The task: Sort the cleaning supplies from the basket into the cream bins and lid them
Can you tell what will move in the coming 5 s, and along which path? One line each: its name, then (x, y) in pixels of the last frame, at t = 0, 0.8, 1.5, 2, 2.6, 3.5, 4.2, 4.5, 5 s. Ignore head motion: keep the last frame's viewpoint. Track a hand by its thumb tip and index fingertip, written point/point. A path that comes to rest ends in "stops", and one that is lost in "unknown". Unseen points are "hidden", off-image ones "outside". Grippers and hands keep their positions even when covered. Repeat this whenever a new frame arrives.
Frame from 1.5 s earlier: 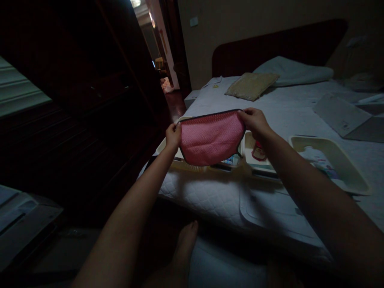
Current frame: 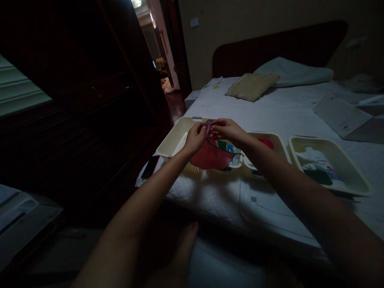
pink cleaning cloth with gray trim: (210, 152) (209, 150) (206, 145) (215, 137) (221, 136) (224, 133) (228, 133) (230, 133) (226, 134)
left hand: (206, 126)/(209, 127) (205, 133)/(210, 127) (195, 131)/(198, 125) (201, 129)/(195, 128) (213, 156)/(214, 150) (218, 139)/(215, 139) (219, 143)/(208, 140) (218, 143)/(212, 143) (216, 140)/(210, 140)
right hand: (211, 129)/(209, 127) (211, 127)/(213, 125) (211, 133)/(211, 130) (219, 118)/(222, 119) (223, 107)/(226, 108) (227, 99)/(230, 107) (234, 96)/(236, 106) stops

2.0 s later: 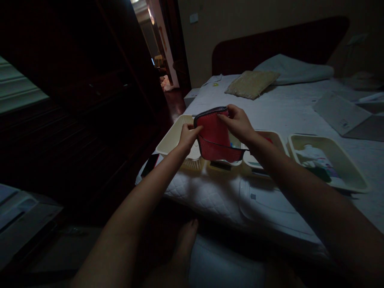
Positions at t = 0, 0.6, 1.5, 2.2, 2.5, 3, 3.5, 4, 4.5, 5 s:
pink cleaning cloth with gray trim: (214, 135) (220, 134) (223, 131) (228, 130) (229, 131) (226, 132) (219, 134) (226, 145) (219, 146) (220, 140)
left hand: (201, 126)/(194, 126) (213, 154)/(213, 148) (217, 137)/(214, 136) (218, 141)/(207, 138) (218, 141)/(211, 140) (215, 138)/(209, 138) (207, 131)/(202, 133) (212, 136)/(205, 128) (212, 126)/(210, 129) (208, 124)/(204, 127)
right hand: (218, 116)/(222, 116) (223, 104)/(225, 106) (227, 95)/(230, 104) (234, 92)/(236, 103) (234, 95)/(238, 105) (232, 95)/(236, 105) (235, 109)/(242, 109) (221, 126)/(226, 118) (217, 134)/(217, 132) (222, 135)/(223, 137)

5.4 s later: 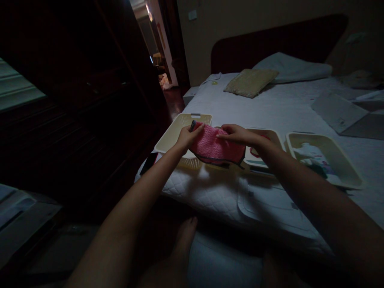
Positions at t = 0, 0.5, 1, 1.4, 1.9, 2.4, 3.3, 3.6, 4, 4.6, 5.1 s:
pink cleaning cloth with gray trim: (216, 145) (214, 144) (212, 140) (213, 140) (212, 138) (213, 135) (210, 138) (211, 137) (213, 136) (219, 133) (216, 136)
left hand: (207, 125)/(203, 130) (204, 124)/(199, 128) (198, 125)/(193, 125) (196, 128)/(192, 127) (191, 130)/(188, 128) (188, 132)/(185, 131) (185, 132)/(179, 132) (185, 134)/(179, 132) (187, 136)/(183, 131) (194, 143)/(194, 135) (208, 135)/(206, 132)
right hand: (215, 138)/(220, 138) (222, 148)/(224, 149) (231, 141)/(233, 144) (234, 143)/(235, 143) (231, 132)/(240, 137) (237, 125)/(242, 122) (235, 132)/(236, 129) (236, 127)/(241, 125) (238, 123)/(237, 123) (240, 116)/(236, 113) (219, 122)/(221, 123)

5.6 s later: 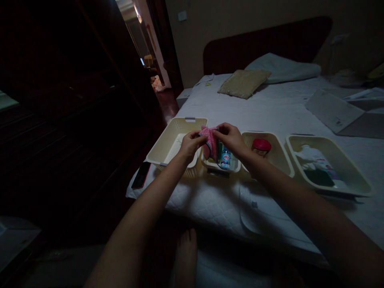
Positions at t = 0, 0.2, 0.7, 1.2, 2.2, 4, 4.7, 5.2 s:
left hand: (209, 137)/(205, 133) (209, 133)/(206, 133) (214, 132)/(212, 130) (215, 138)/(212, 135) (192, 141)/(190, 140) unknown
right hand: (211, 131)/(215, 131) (217, 124)/(221, 126) (214, 126)/(216, 127) (217, 139)/(206, 135) (215, 142)/(212, 130) (212, 148)/(210, 144) (220, 149)/(214, 140) (223, 144)/(218, 140)

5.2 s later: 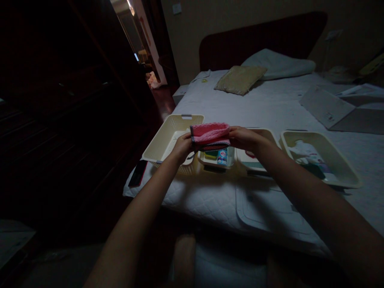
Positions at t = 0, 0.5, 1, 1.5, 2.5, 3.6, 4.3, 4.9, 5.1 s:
pink cleaning cloth with gray trim: (211, 136) (212, 141) (214, 144) (213, 138) (262, 138) (304, 141) (300, 143) (295, 144) (294, 145)
left hand: (200, 140)/(202, 135) (199, 140)/(198, 138) (203, 138)/(199, 140) (205, 143)/(200, 135) (252, 141)/(249, 135) (295, 141)/(299, 134) (303, 144)/(298, 146) (298, 146)/(294, 148) (297, 146)/(292, 147)
right hand: (219, 140)/(214, 136) (222, 142)/(218, 140) (217, 138)/(220, 143) (220, 140)/(219, 129) (280, 137)/(281, 128) (332, 139)/(324, 132) (317, 142)/(310, 141) (309, 145)/(306, 145) (309, 146)/(305, 144)

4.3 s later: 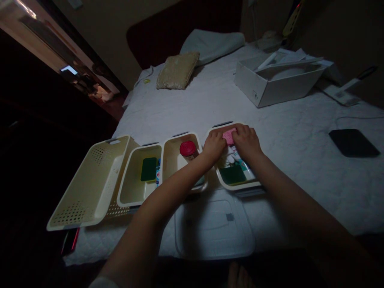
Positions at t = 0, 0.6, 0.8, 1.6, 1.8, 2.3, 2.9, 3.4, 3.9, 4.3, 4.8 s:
white rubber gloves: (116, 164) (116, 164) (116, 164) (116, 164) (116, 164) (116, 164) (118, 167) (121, 166) (127, 165) (128, 168) (124, 165)
left hand: (224, 143)/(223, 144) (222, 145)/(222, 145) (222, 144)/(222, 145) (182, 144)/(184, 136) (146, 153)/(149, 145) (93, 185)/(100, 179) (98, 182)/(103, 178) stops
right hand: (235, 137)/(233, 135) (232, 141)/(232, 139) (231, 141)/(231, 138) (202, 143)/(205, 141) (173, 150)/(177, 148) (119, 173)/(119, 168) (110, 176)/(114, 172) (106, 173)/(112, 171) (120, 170)/(125, 169) (120, 170)/(125, 169) (115, 174)/(119, 172)

